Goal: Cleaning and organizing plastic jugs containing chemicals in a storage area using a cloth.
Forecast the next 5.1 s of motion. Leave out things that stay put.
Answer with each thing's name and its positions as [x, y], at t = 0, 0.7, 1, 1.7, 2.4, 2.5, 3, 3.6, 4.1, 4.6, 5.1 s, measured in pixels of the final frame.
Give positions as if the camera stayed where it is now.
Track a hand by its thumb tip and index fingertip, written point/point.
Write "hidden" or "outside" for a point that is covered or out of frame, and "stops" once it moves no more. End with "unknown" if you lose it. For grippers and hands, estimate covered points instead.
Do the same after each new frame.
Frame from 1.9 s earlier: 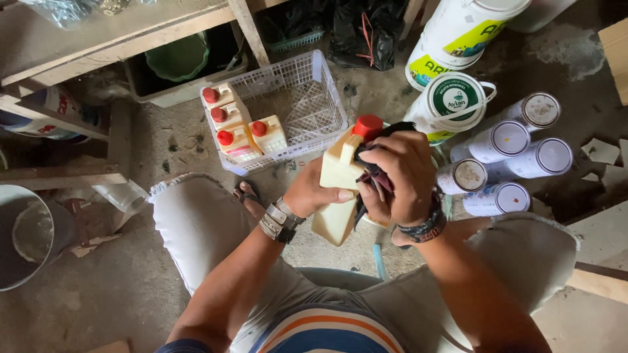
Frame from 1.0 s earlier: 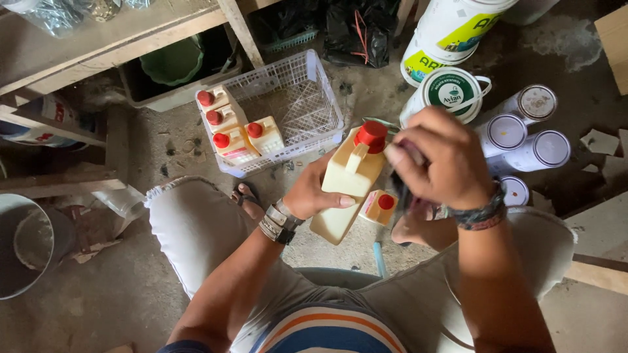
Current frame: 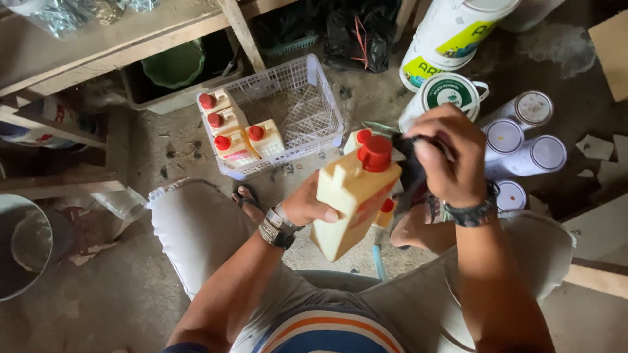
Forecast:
cream plastic HCL jug with red cap: [353, 199] [342, 190] [349, 192] [350, 197] [344, 200] [342, 199] [336, 184] [328, 169] [316, 159] [312, 159] [340, 181]
black and maroon cloth: [412, 165] [377, 170] [387, 166] [400, 139] [377, 163] [374, 163] [364, 155] [361, 163] [360, 172] [350, 170] [368, 141]
left hand: [339, 226]/[359, 186] [331, 188]/[346, 170] [340, 188]/[352, 175] [338, 196]/[352, 175] [339, 197]/[352, 178] [337, 196]/[349, 178] [344, 187]/[349, 165] [332, 171]/[333, 146] [314, 160]/[314, 130] [304, 152]/[315, 138] [333, 172]/[340, 168]
right hand: [419, 140]/[408, 136] [402, 132]/[377, 125] [404, 131]/[382, 125] [435, 107]/[428, 101] [366, 172]/[362, 142] [371, 162]/[366, 138] [357, 163]/[376, 118] [359, 173]/[379, 135] [363, 178]/[369, 148] [353, 167]/[357, 134] [380, 130]/[382, 96]

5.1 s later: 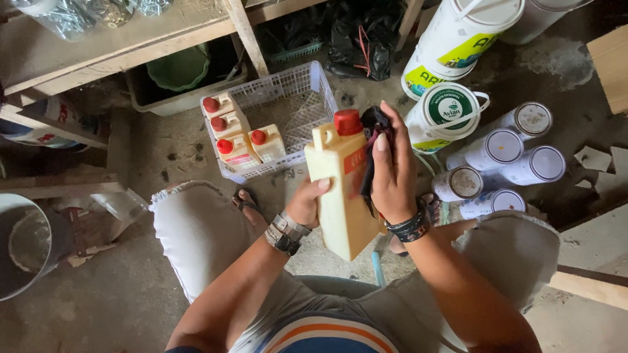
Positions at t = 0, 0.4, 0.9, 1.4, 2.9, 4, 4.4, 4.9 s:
cream plastic HCL jug with red cap: [343, 186] [339, 183] [328, 170] [329, 173] [342, 187] [332, 167] [335, 171] [336, 172]
black and maroon cloth: [373, 147] [369, 156] [360, 186] [355, 191] [368, 167] [360, 192] [362, 186] [363, 196]
left hand: [337, 178]/[344, 174] [334, 177]/[339, 170] [323, 157]/[329, 153] [322, 156]/[332, 159] [351, 184]/[354, 174] [332, 163]/[331, 152] [338, 173]/[333, 154] [339, 180]/[334, 158]
right hand: [385, 136]/[388, 103] [375, 153]/[383, 118] [360, 194]/[371, 158] [350, 208]/[359, 166] [357, 186]/[373, 141] [359, 200]/[370, 164] [370, 182]/[372, 153] [367, 180]/[366, 157]

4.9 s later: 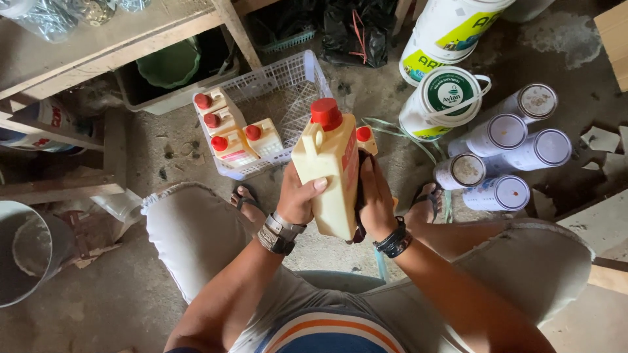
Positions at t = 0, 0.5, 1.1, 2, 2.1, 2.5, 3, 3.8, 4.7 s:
cream plastic HCL jug with red cap: [329, 170] [328, 170] [322, 165] [319, 162] [319, 163] [316, 160] [309, 158] [315, 161] [299, 144]
black and maroon cloth: [360, 191] [359, 205] [353, 218] [354, 216] [357, 205] [346, 233] [350, 221] [353, 222] [367, 189]
left hand: [331, 178]/[327, 155] [329, 181]/[325, 151] [326, 185]/[317, 147] [327, 193]/[297, 123] [326, 192]/[297, 126] [327, 192]/[295, 124] [320, 183]/[292, 125] [307, 171]/[306, 135] [302, 146]/[283, 126]
right hand: [364, 175]/[362, 151] [357, 159]/[345, 145] [353, 164]/[333, 173] [354, 170]/[346, 174] [361, 172]/[356, 174] [352, 159]/[323, 171] [353, 165]/[334, 181] [358, 169]/[334, 178] [359, 162]/[357, 148]

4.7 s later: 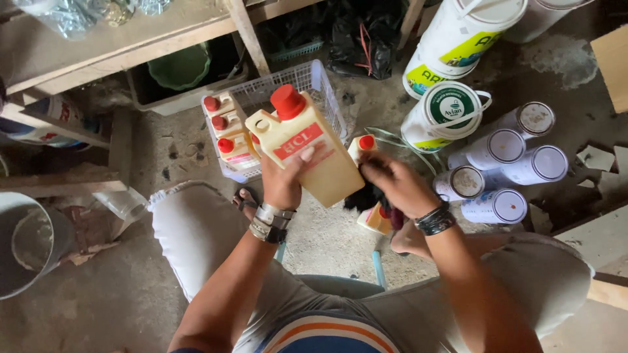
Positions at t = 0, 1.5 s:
cream plastic HCL jug with red cap: [306, 147] [315, 158]
left hand: [310, 149]/[292, 129] [319, 156]/[308, 141]
right hand: [364, 167]/[362, 154] [350, 209]/[359, 164]

